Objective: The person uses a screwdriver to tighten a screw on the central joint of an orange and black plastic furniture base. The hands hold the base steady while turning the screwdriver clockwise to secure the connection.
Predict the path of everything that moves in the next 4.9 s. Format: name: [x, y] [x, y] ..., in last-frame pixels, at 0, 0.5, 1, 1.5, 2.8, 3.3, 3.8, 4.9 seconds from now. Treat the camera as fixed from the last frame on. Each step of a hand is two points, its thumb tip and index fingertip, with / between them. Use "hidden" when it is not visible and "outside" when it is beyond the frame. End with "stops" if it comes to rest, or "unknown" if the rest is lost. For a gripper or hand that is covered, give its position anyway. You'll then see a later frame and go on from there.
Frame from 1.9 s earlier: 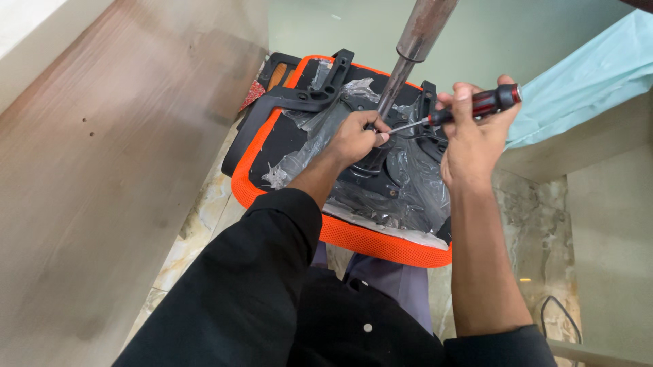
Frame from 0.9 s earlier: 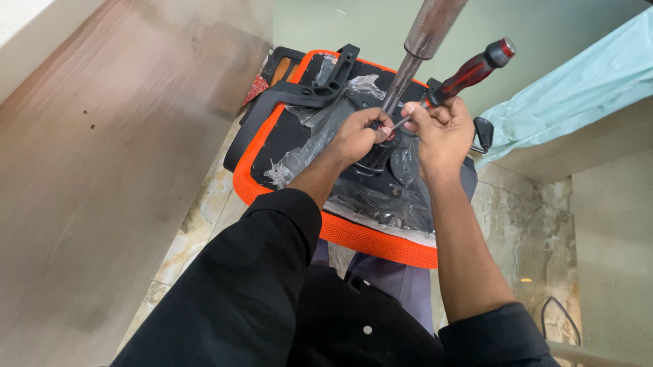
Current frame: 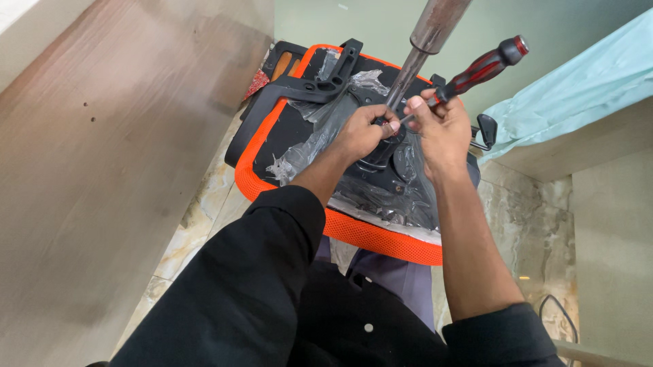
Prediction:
red and black screwdriver: [461, 84] [463, 84] [462, 81] [468, 82] [464, 85] [464, 85] [464, 83] [469, 96]

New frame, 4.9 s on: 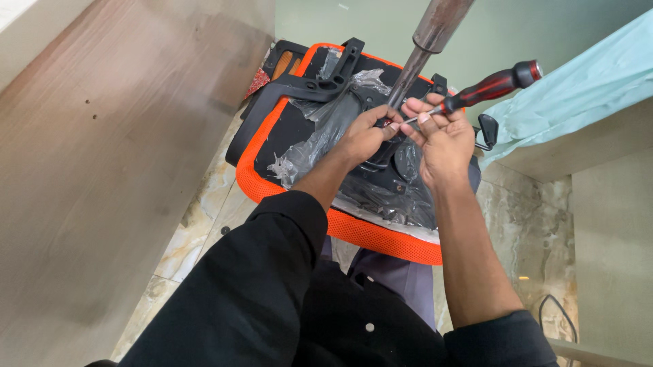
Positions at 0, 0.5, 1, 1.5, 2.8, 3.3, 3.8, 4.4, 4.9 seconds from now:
red and black screwdriver: [469, 97] [468, 96] [466, 90] [464, 90] [467, 81] [472, 91] [467, 88] [468, 85] [469, 104]
right hand: [423, 113]/[431, 98] [420, 113]/[431, 94] [416, 103]/[423, 96] [409, 107]/[423, 101] [415, 103]/[428, 96] [413, 108]/[425, 104] [409, 110]/[415, 105] [409, 106]/[417, 102] [409, 114]/[420, 110]

